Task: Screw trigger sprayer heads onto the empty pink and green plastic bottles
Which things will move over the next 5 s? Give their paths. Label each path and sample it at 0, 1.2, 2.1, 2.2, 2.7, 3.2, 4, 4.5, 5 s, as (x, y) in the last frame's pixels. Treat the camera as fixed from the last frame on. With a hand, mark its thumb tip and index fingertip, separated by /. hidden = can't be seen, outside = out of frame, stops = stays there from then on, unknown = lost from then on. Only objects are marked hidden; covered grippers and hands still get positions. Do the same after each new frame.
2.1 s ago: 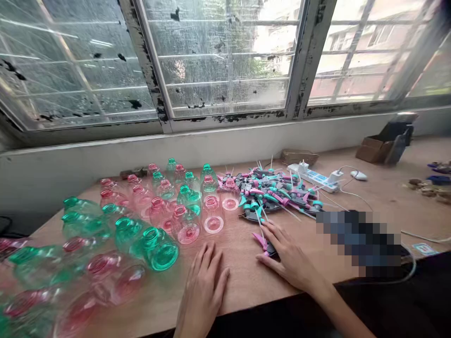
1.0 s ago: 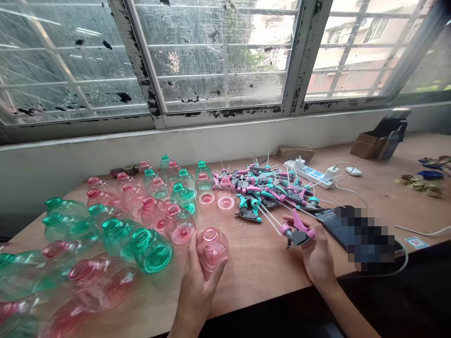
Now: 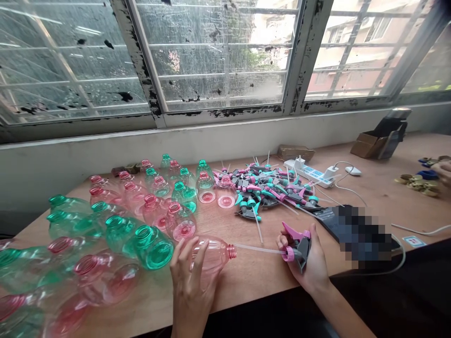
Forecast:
transparent pink plastic bottle: (211, 254) (214, 252) (223, 253) (222, 252) (222, 254) (223, 253) (221, 259) (221, 255) (223, 252)
pink and gray trigger sprayer head: (300, 249) (261, 250) (271, 251) (271, 253) (271, 257) (271, 257) (271, 264) (270, 262) (272, 257)
left hand: (215, 262)/(210, 242) (208, 259)/(190, 234) (224, 282)/(201, 235) (221, 279)/(199, 235) (219, 279)/(205, 241) (219, 281)/(198, 239) (214, 283)/(202, 240) (217, 280)/(206, 241) (216, 280)/(210, 244)
right hand: (317, 225)/(285, 232) (244, 259)/(240, 239) (253, 260)/(250, 247) (252, 264)/(250, 244) (249, 264)/(250, 252) (250, 265)/(250, 252) (247, 273)/(253, 265) (249, 270)/(252, 263) (253, 264)/(255, 264)

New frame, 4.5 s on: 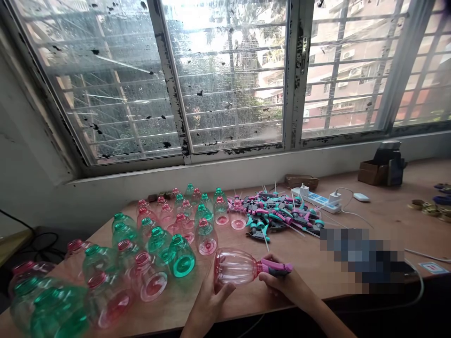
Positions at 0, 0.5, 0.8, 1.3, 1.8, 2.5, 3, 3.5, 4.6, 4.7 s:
right hand: (259, 273)/(263, 271) (262, 268)/(265, 272) (262, 267)/(262, 267) (262, 267)/(259, 261) (260, 272)/(257, 262) (261, 270)/(259, 265) (260, 273)/(262, 268) (260, 272)/(262, 267) (260, 271)/(258, 266) (262, 269)/(257, 260)

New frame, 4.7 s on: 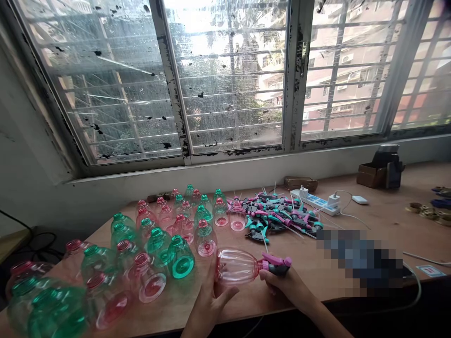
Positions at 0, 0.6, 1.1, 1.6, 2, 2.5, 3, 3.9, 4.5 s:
right hand: (261, 270)/(256, 261) (262, 267)/(259, 261) (263, 266)/(261, 266) (262, 271)/(262, 271) (264, 269)/(258, 260) (263, 268)/(257, 254) (264, 267)/(260, 264) (265, 268)/(260, 260) (265, 269)/(261, 266)

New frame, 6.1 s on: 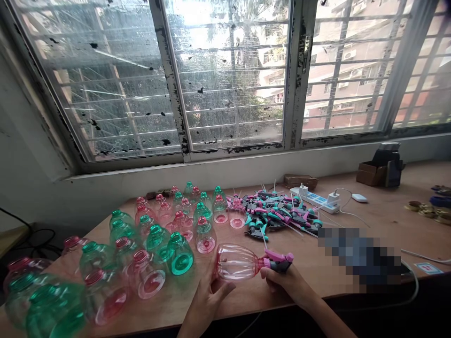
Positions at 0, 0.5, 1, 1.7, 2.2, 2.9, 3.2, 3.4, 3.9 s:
right hand: (262, 268)/(262, 270) (262, 268)/(257, 257) (262, 269)/(258, 259) (263, 267)/(261, 267) (264, 266)/(260, 265) (263, 269)/(264, 278) (262, 270)/(259, 265) (264, 268)/(260, 268) (263, 267)/(261, 268)

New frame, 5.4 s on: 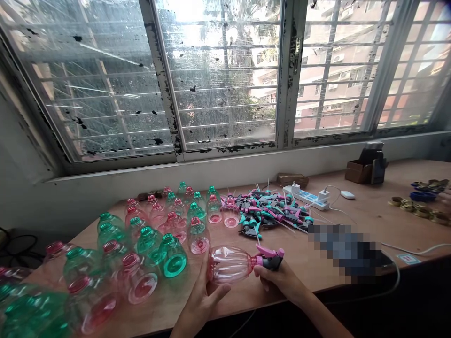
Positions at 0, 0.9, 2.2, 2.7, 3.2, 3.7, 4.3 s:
left hand: (227, 280)/(212, 247) (236, 302)/(216, 246) (227, 291)/(215, 248) (228, 292)/(217, 249) (226, 292)/(216, 250) (227, 291)/(221, 255) (228, 298)/(216, 250)
right hand: (256, 266)/(251, 250) (258, 272)/(256, 261) (256, 271)/(256, 270) (256, 274)/(256, 274) (255, 272)/(252, 264) (256, 270)/(254, 261) (257, 272)/(255, 262)

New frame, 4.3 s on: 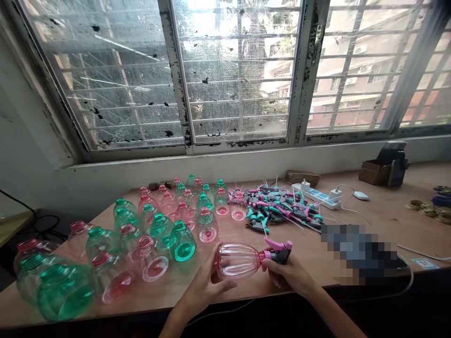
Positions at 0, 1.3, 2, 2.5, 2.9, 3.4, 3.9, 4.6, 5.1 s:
left hand: (235, 282)/(223, 239) (234, 280)/(218, 235) (228, 273)/(223, 241) (230, 275)/(222, 239) stops

